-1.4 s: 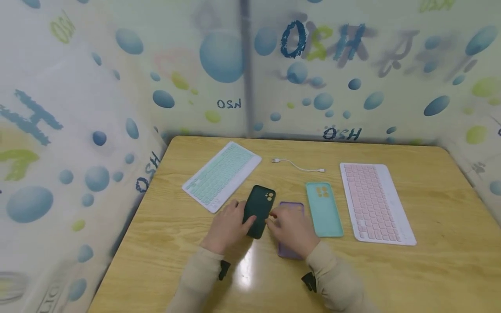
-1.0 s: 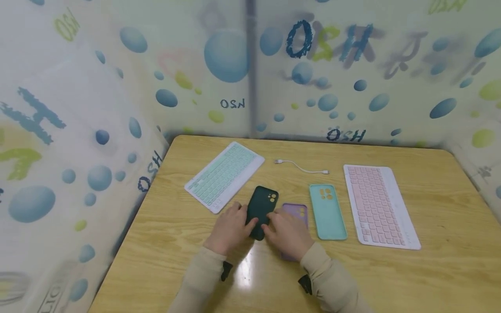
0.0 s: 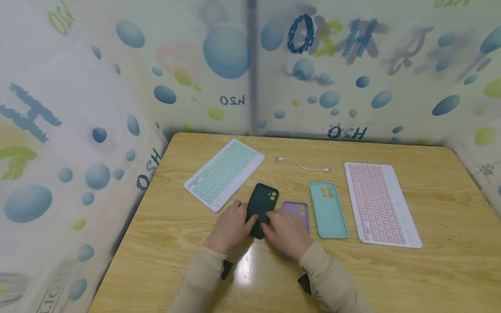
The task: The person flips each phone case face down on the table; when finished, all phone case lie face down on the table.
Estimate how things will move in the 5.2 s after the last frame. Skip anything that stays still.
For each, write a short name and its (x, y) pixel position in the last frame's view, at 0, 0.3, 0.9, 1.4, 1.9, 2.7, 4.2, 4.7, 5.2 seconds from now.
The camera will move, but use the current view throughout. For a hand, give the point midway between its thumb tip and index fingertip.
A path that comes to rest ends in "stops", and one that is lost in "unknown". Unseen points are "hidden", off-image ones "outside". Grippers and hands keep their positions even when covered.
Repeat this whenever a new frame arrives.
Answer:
left hand: (247, 213) (244, 210) (243, 207) (246, 205) (249, 204) (252, 206) (254, 214) (257, 217) (251, 216)
right hand: (259, 223) (260, 222) (258, 218) (256, 214) (256, 206) (257, 206) (266, 205) (268, 207) (269, 210)

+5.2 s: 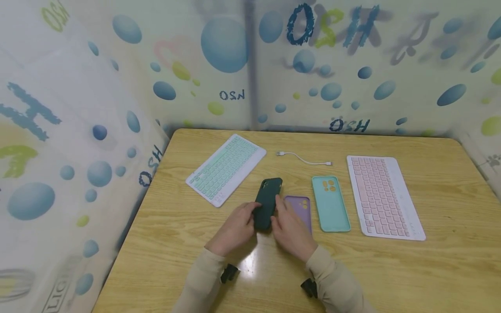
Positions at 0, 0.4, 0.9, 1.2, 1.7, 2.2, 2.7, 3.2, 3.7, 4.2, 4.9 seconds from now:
left hand: (253, 211) (250, 211) (249, 211) (250, 211) (252, 214) (252, 213) (252, 214) (255, 211) (279, 221) (282, 228) (279, 225)
right hand: (270, 205) (268, 206) (265, 209) (265, 211) (265, 212) (264, 213) (265, 213) (267, 212) (301, 213) (303, 223) (300, 220)

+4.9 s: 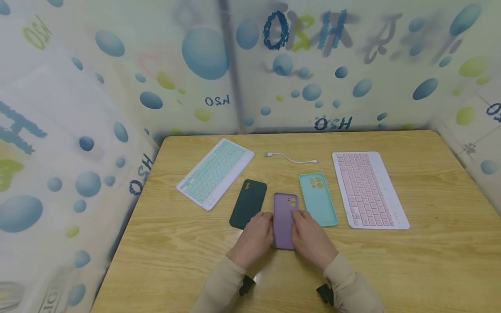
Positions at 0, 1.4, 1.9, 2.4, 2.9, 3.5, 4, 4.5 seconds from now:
left hand: (268, 223) (273, 213) (275, 213) (278, 215) (278, 219) (278, 220) (278, 223) (277, 231)
right hand: (288, 217) (278, 213) (276, 213) (278, 210) (279, 215) (288, 206) (294, 209) (290, 217)

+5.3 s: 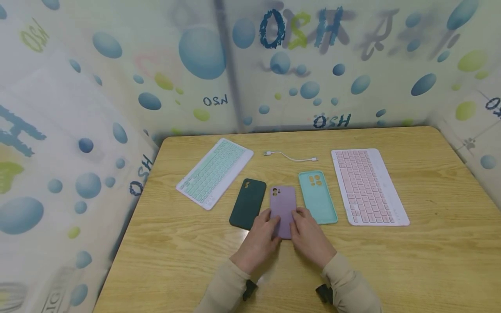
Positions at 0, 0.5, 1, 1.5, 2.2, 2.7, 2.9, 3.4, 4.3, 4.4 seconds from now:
left hand: (275, 228) (275, 228) (276, 228) (298, 213) (311, 219) (311, 220) (312, 219) (309, 208) (318, 203) (319, 202)
right hand: (288, 217) (288, 217) (289, 217) (319, 205) (323, 205) (324, 206) (324, 205) (322, 204) (318, 201) (319, 197)

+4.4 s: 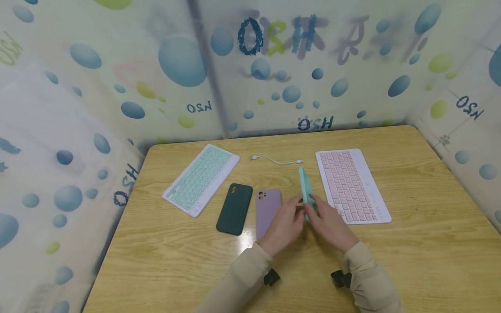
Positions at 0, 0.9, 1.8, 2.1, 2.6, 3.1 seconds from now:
left hand: (303, 203) (309, 211) (306, 219) (306, 221) (305, 223) (305, 225)
right hand: (303, 198) (312, 192) (318, 200) (318, 201) (317, 202) (312, 206)

